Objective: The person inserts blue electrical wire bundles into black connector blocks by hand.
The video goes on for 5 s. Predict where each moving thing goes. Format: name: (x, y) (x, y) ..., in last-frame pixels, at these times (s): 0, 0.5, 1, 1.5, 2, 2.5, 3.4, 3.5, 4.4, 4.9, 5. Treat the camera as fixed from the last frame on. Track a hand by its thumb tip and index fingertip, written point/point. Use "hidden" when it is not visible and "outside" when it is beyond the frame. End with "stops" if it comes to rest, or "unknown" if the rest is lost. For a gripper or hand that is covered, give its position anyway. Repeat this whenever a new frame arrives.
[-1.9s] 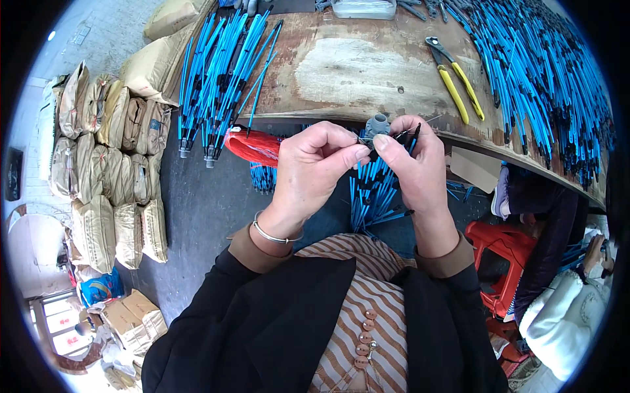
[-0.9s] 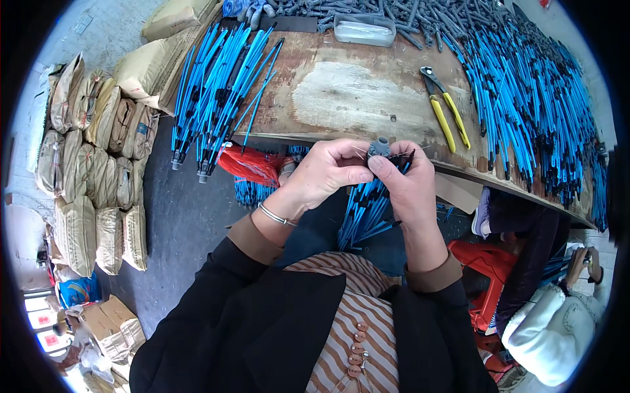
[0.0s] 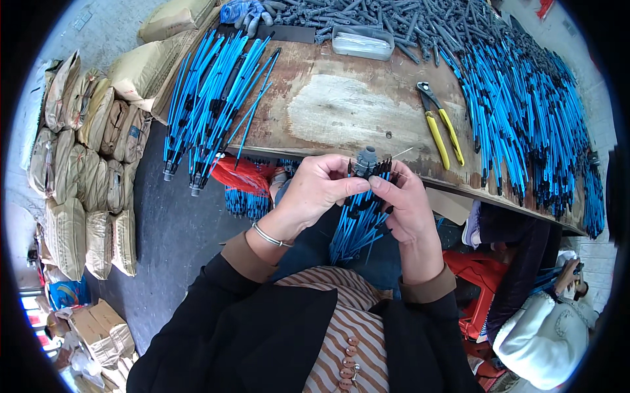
grey slotted plastic hub: (366, 161) (356, 161) (353, 160) (351, 161) (356, 162) (362, 163) (368, 162) (372, 162) (374, 168) (381, 164) (380, 164)
left hand: (363, 188)/(366, 171) (359, 185)/(364, 156) (358, 186)/(360, 162) (354, 185)/(356, 161) (359, 187)/(361, 161) (368, 183)/(374, 160) (372, 183)/(377, 159) (373, 184)/(378, 161) (377, 194)/(381, 155) (354, 214)/(353, 193) (351, 211)/(348, 201)
right hand: (370, 181)/(376, 170) (371, 183)/(368, 165) (377, 184)/(366, 167) (366, 196)/(371, 165) (353, 201)/(385, 166) (364, 200)/(379, 189) (356, 208)/(364, 199) (353, 205)/(370, 191) (361, 202)/(373, 174) (367, 199)/(377, 179) (366, 199)/(376, 180)

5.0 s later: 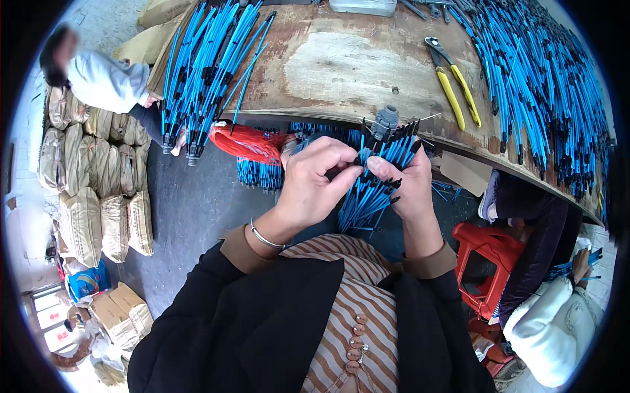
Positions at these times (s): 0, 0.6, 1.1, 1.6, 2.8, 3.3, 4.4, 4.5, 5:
grey slotted plastic hub: (387, 121) (375, 126) (373, 129) (370, 134) (367, 132) (375, 135) (372, 124) (370, 125) (355, 122)
left hand: (356, 172)/(352, 160) (352, 154)/(349, 153) (369, 155)/(364, 104) (361, 178)/(382, 122) (366, 164)/(371, 124) (361, 169)/(381, 125) (360, 148)/(370, 109) (360, 152)/(370, 111) (360, 146)/(353, 105)
right hand: (372, 159)/(384, 138) (362, 167)/(377, 137) (358, 172)/(371, 131) (361, 179)/(366, 138) (353, 175)/(365, 144) (356, 175)/(367, 142) (367, 158)/(378, 137) (365, 160)/(376, 140) (353, 157)/(366, 140)

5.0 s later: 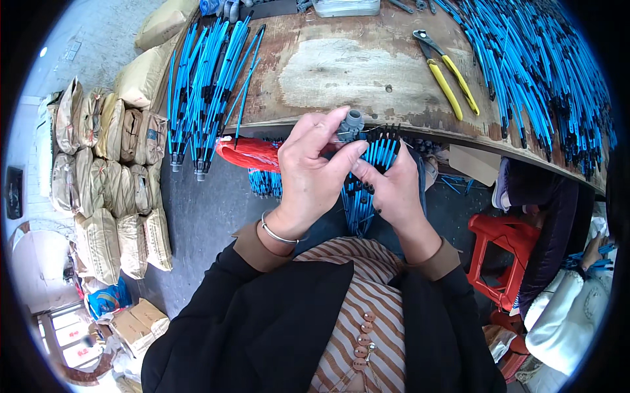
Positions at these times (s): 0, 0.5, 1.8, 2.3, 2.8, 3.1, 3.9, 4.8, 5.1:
bundle of blue rods with black tips: (364, 184) (356, 193) (304, 193) (294, 173) (320, 181) (331, 185) (310, 193) (316, 190) (309, 195)
grey slotted plastic hub: (350, 125) (339, 144) (271, 151) (265, 131) (296, 134) (311, 142) (277, 157) (285, 154) (279, 161)
left hand: (359, 148)/(347, 109) (342, 171)/(335, 124) (272, 180)/(266, 136) (267, 156)/(258, 115) (294, 161)/(291, 119) (308, 166)/(308, 123) (277, 183)/(281, 138) (285, 176)/(286, 140) (278, 182)/(279, 147)
right hand: (353, 159)/(365, 142) (351, 169)/(359, 148) (286, 175)/(302, 144) (282, 163)/(297, 141) (309, 173)/(326, 151) (319, 175)/(330, 151) (301, 176)/(305, 164) (307, 175)/(313, 165) (298, 183)/(306, 167)

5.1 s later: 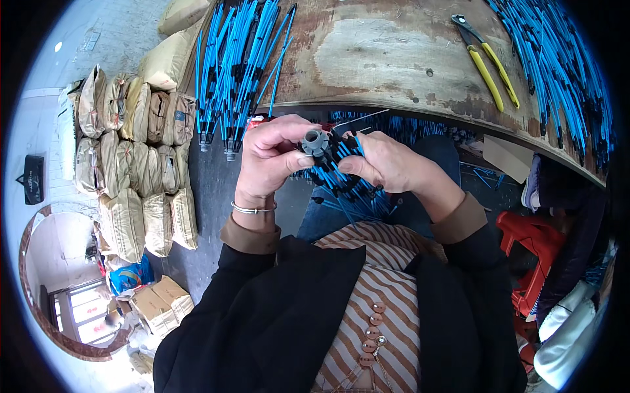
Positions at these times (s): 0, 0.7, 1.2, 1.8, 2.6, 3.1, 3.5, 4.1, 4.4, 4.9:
bundle of blue rods with black tips: (345, 179) (383, 170) (377, 159) (366, 157) (388, 152) (391, 147) (399, 146) (396, 157) stops
grey slotted plastic hub: (315, 142) (374, 108) (366, 84) (353, 82) (385, 67) outside hidden hidden hidden hidden
left hand: (314, 164)/(315, 127) (366, 119)/(364, 85) (375, 107)/(353, 77) (357, 102)/(336, 73) (391, 73)/(396, 64) outside (358, 39)/(368, 38) (377, 105)/(383, 94) (386, 118)/(389, 107) (383, 124)/(387, 116)
right hand: (334, 166)/(342, 149) (385, 136)/(372, 131) (375, 117)/(382, 117) (361, 127)/(371, 121) (383, 115)/(381, 112) (391, 119)/(385, 118) (399, 120)/(393, 118) (394, 132)/(391, 125) (390, 133)/(397, 118) (393, 130)/(401, 105)

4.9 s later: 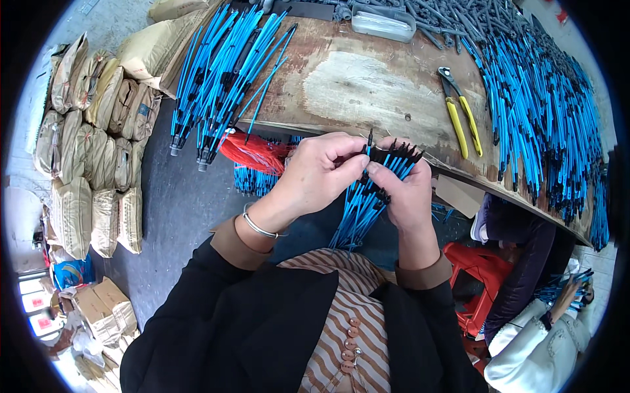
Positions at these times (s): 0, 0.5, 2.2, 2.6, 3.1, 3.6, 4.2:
left hand: (361, 160)/(365, 152) (361, 155)/(362, 144) (366, 155)/(367, 144) (364, 154)/(365, 145) (360, 151)/(362, 139) (369, 153)/(370, 135) (370, 154)/(372, 142)
right hand: (370, 166)/(380, 145) (370, 165)/(381, 141) (385, 154)/(385, 149) (386, 154)/(384, 149) (388, 154)/(385, 149) (390, 153)/(388, 148) (393, 156)/(391, 153)

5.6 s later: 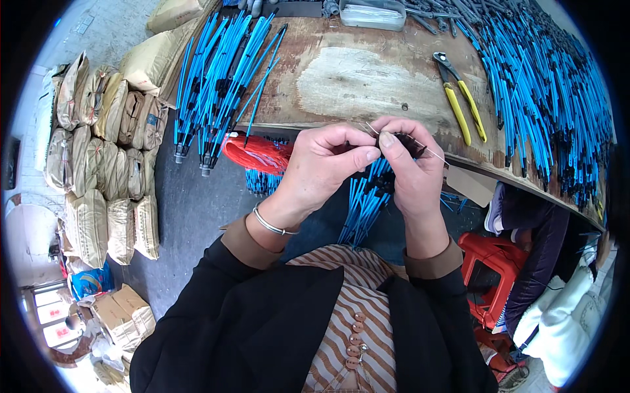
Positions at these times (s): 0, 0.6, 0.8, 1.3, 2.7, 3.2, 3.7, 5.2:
bundle of blue rods with black tips: (372, 191) (371, 192) (370, 192) (372, 191) (378, 191) (382, 186) (377, 184) (359, 184)
left hand: (373, 155)/(375, 143) (366, 159)/(372, 147) (365, 159)/(370, 151) (367, 158)/(369, 147) (405, 179)/(414, 163) (408, 169)/(416, 153) (408, 168)/(416, 148) (395, 141)/(394, 148)
right hand: (385, 138)/(383, 131) (379, 150)/(378, 146) (377, 148)/(376, 144) (380, 146)/(377, 141) (392, 157)/(388, 140) (454, 149)/(445, 142) (432, 137)/(428, 128) (353, 193)/(356, 166)

